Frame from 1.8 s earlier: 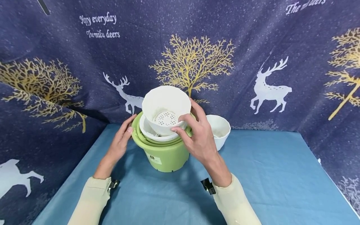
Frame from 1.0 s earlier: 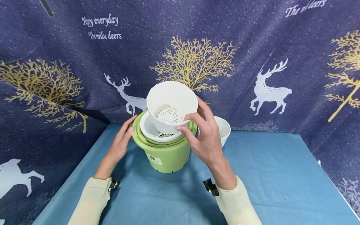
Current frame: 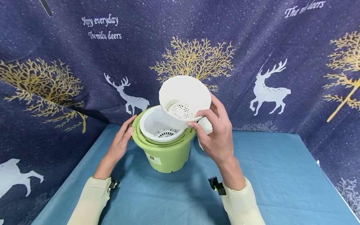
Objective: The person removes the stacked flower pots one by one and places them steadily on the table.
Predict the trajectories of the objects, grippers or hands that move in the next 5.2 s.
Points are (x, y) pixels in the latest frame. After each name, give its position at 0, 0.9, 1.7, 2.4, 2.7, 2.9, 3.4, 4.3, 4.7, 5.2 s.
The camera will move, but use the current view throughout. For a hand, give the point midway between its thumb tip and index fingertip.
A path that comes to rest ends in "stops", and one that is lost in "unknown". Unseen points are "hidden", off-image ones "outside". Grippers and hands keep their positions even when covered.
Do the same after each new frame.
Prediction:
white ribbed flower pot: (184, 102) (207, 98) (222, 98) (234, 99) (240, 101) (242, 102) (249, 105) (256, 115) (256, 120) (253, 126)
right hand: (191, 120) (211, 116) (225, 115) (236, 114) (242, 116) (244, 117) (250, 119) (259, 127) (261, 131) (257, 134)

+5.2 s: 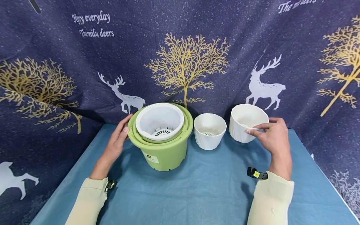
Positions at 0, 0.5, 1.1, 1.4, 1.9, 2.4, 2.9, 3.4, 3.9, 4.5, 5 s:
white ribbed flower pot: (248, 123) (246, 128) (246, 131) stops
right hand: (253, 130) (251, 135) (251, 138) (250, 139) (249, 134) (253, 125) (249, 122) (243, 122) (232, 120) (222, 118) (211, 119)

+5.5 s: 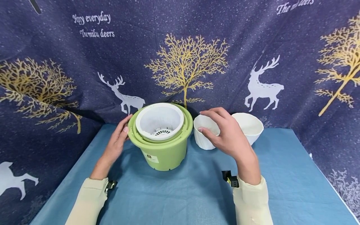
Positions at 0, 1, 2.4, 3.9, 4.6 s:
right hand: (199, 122) (179, 128) (172, 134) (170, 135) (169, 134)

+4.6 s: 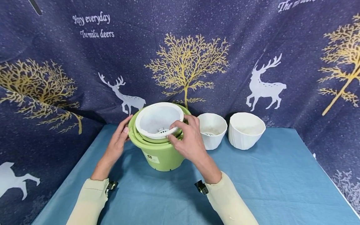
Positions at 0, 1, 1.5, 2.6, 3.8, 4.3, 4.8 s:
white wide-rimmed flower pot: (160, 122) (159, 119) (159, 117) (159, 114) (159, 111) (160, 109) (161, 107)
right hand: (169, 134) (169, 131) (169, 130) (170, 127) (170, 125) (172, 125) (174, 123)

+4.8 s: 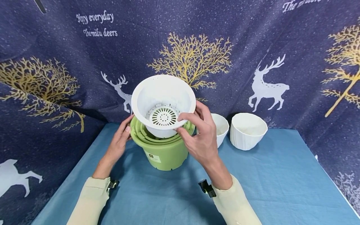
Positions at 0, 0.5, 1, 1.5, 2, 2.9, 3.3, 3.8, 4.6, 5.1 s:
white wide-rimmed flower pot: (164, 106) (167, 104) (171, 103) (172, 103) (173, 103) (182, 100) (187, 102) (198, 104) (213, 110) (225, 111)
right hand: (176, 123) (180, 122) (183, 121) (184, 121) (184, 121) (192, 121) (199, 123) (209, 126) (224, 132) (235, 132)

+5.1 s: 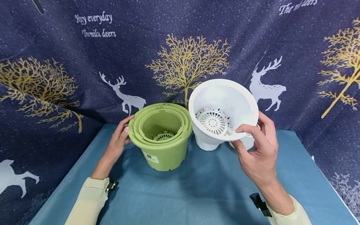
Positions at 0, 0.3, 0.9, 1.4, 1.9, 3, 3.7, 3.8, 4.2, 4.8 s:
white wide-rimmed flower pot: (223, 111) (229, 112) (239, 108) (252, 105) (267, 103) (301, 102) (304, 110) (304, 111) (300, 114) (294, 120)
right hand: (232, 133) (238, 132) (249, 130) (262, 125) (278, 121) (312, 114) (314, 119) (314, 121) (312, 125) (308, 130)

